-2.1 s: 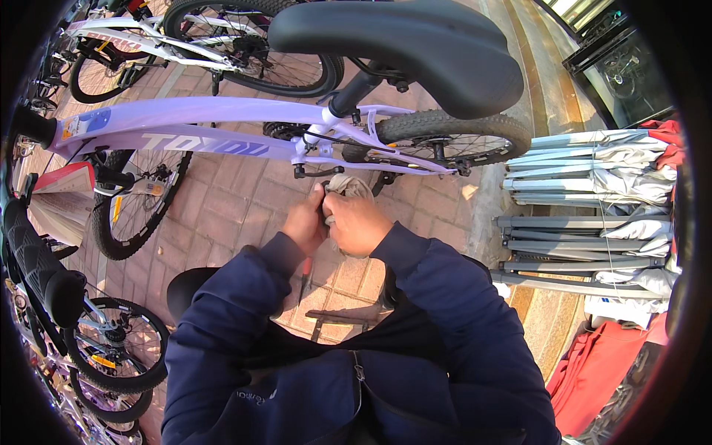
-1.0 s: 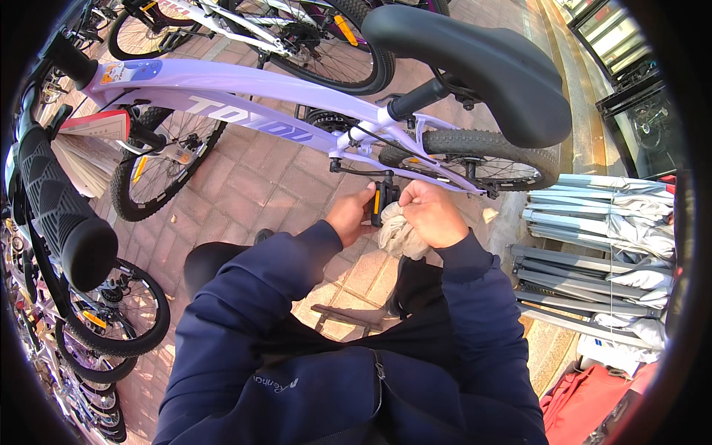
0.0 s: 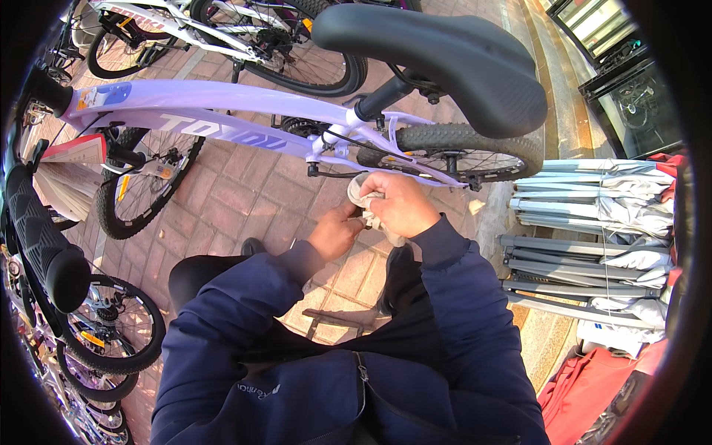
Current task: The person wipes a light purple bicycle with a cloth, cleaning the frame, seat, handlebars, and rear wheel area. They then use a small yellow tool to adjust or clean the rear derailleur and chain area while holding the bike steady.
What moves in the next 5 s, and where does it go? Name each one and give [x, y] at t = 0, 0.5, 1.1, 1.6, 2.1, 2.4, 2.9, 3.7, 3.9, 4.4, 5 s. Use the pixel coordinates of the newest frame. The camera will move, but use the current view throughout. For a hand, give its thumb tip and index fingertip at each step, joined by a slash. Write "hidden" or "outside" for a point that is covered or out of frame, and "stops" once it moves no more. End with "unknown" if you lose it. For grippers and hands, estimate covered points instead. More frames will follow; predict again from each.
beige cloth: [365, 198] [404, 223] [380, 187] [361, 236] [366, 199] [479, 175] [466, 177] [443, 191] [420, 195] [420, 189] [404, 193]
black bicycle pedal: [360, 209] [366, 206] [354, 206] [349, 200] [357, 199] [372, 201] stops
left hand: [360, 219]/[365, 204] [354, 205]/[356, 202] [346, 193]/[358, 201] [340, 189]/[336, 183] [363, 191]/[373, 182] [319, 117]/[316, 81] [289, 126]/[268, 105] [293, 121]/[276, 101] stops
right hand: [373, 194]/[370, 187] [402, 198]/[398, 192] [366, 213]/[365, 202] [361, 200]/[361, 193] [362, 205]/[371, 178] [489, 175]/[496, 170] [470, 172]/[471, 180] [444, 182]/[440, 182] [432, 183]/[429, 186] [433, 181]/[430, 179] [415, 184]/[416, 185]

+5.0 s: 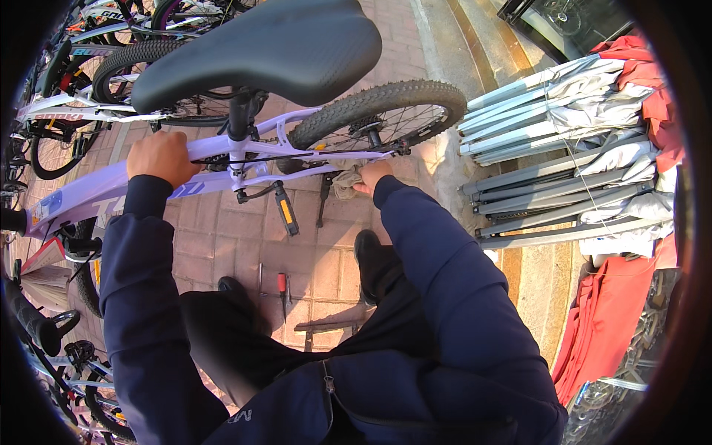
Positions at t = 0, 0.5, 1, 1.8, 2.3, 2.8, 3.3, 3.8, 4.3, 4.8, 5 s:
beige cloth: [347, 182] [330, 185] [313, 189] [332, 165] [344, 162] [341, 159] [346, 159] [373, 126] [365, 136] [343, 159] [389, 139]
light purple bicycle: [234, 154] [233, 153] [236, 153] [204, 163] [201, 154] [188, 162] [181, 181] [177, 183] [205, 182] [199, 202] [199, 213]
left hand: [196, 164]/[177, 154] [194, 162]/[177, 152] [200, 164]/[183, 153] [55, 326]/[40, 223] unknown
right hand: [354, 170]/[356, 170] [339, 179]/[342, 177] [308, 186]/[307, 184] [342, 163]/[341, 160] [351, 155]/[354, 158] [347, 154]/[350, 156] [353, 149]/[356, 153] [390, 116]/[386, 114] [383, 119]/[377, 117] [362, 134]/[356, 134] [406, 123]/[401, 122]

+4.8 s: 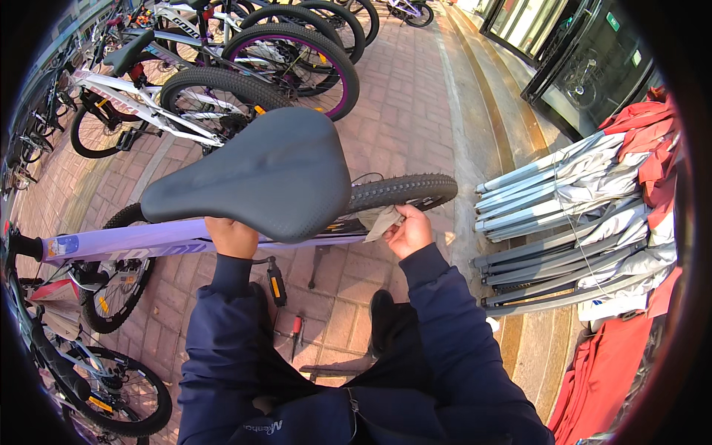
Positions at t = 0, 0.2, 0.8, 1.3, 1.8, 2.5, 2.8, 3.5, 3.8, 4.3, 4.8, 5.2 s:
beige cloth: [380, 222] [419, 210] [360, 235] [363, 226] [416, 213] [428, 211] [346, 232] [341, 234] [405, 217] [417, 221] [410, 230] [408, 236]
light purple bicycle: [250, 231] [247, 242] [237, 247] [238, 243] [234, 251] [234, 253] [234, 251] [233, 249] [235, 249] [238, 249] [249, 243] [237, 255]
left hand: [246, 199]/[247, 191] [247, 208]/[236, 188] [243, 212]/[235, 194] [235, 210]/[219, 183] [235, 209]/[219, 182] [237, 212]/[222, 186] [234, 213]/[220, 188] [237, 212]/[223, 188] [237, 212]/[224, 190] [244, 207]/[230, 185] [236, 204]/[232, 195] [239, 239]/[235, 229]
right hand: [400, 203]/[394, 203] [435, 198]/[431, 197] [377, 213]/[372, 210] [377, 213]/[376, 204] [433, 198]/[433, 194] [445, 201]/[444, 196] [364, 214]/[364, 209] [361, 214]/[361, 211] [430, 202]/[429, 196] [432, 215]/[423, 217] [421, 229]/[423, 227] [406, 220]/[403, 216]

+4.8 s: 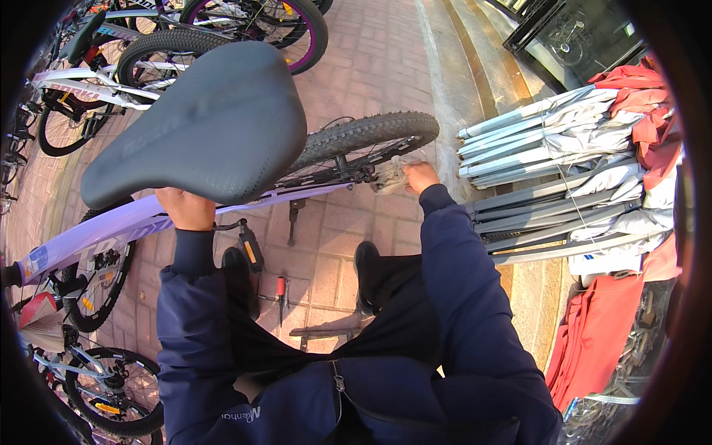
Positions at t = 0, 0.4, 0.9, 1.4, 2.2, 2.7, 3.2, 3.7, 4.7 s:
beige cloth: [390, 177] [388, 183] [396, 186] [430, 164] [379, 170] [343, 168] [307, 223] [359, 222] [339, 216]
light purple bicycle: [217, 206] [206, 221] [207, 222] [227, 194] [200, 170] [198, 167] [196, 182] [201, 174] [198, 186]
left hand: [195, 165]/[191, 156] [203, 203]/[198, 193] [213, 197]/[208, 189] [210, 154]/[208, 152] [119, 183]/[127, 183] [109, 173]/[125, 173] [101, 167]/[116, 165] [112, 153]/[124, 153] [306, 209]/[312, 203]
right hand: [402, 175]/[404, 173] [385, 166]/[382, 162] [387, 179]/[389, 167] [434, 148]/[441, 146] [383, 141]/[384, 133] [362, 124]/[352, 121] [292, 202]/[297, 188] [363, 206]/[361, 196] [340, 208]/[341, 200]

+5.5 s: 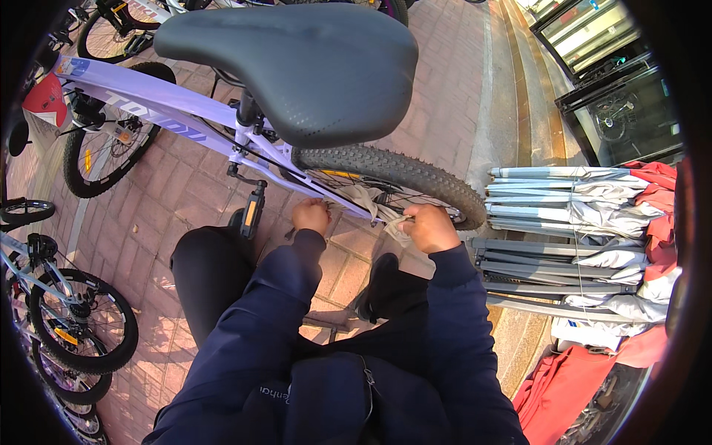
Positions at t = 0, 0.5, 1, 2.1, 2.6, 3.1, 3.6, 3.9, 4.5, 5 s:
beige cloth: [384, 216] [381, 207] [423, 218] [404, 230] [400, 228] [358, 210] [370, 218] [377, 218] [396, 224] [425, 214]
light purple bicycle: [238, 129] [238, 129] [238, 129] [238, 129] [238, 129] [238, 129] [238, 129] [238, 129] [238, 129] [264, 143]
left hand: [326, 202]/[327, 201] [344, 201]/[345, 197] [331, 199]/[318, 189] [337, 207]/[333, 200] [336, 207]/[332, 200] [325, 193]/[317, 191] [338, 202]/[327, 191] [341, 203]/[337, 199] [343, 222]/[349, 207] [263, 133]/[259, 130]
right hand: [398, 228]/[404, 215] [427, 227]/[431, 221] [418, 214]/[426, 218] [406, 238]/[406, 239] [408, 232]/[409, 239] [406, 231]/[406, 236] [418, 232]/[419, 236] [421, 231]/[424, 239] [416, 234]/[420, 238] [422, 211]/[421, 216]

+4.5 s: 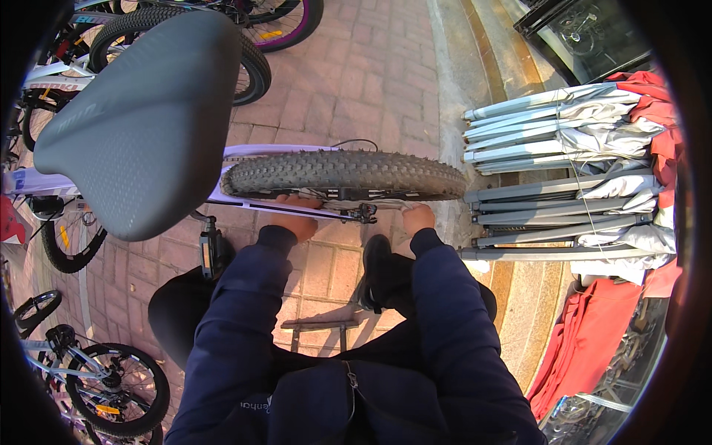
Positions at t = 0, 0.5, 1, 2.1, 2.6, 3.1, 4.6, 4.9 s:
beige cloth: [373, 205] [397, 190] [389, 201] [402, 205] [403, 222] [359, 214] [482, 241] [430, 281]
left hand: [314, 222]/[317, 204] [178, 180]/[176, 177] unknown
right hand: [399, 208]/[405, 210] [391, 188]/[395, 191] [383, 201]/[389, 194] [446, 196]/[436, 193] [424, 195]/[420, 203] [374, 206]/[364, 208] [582, 202]/[570, 193] [461, 249]/[423, 251]

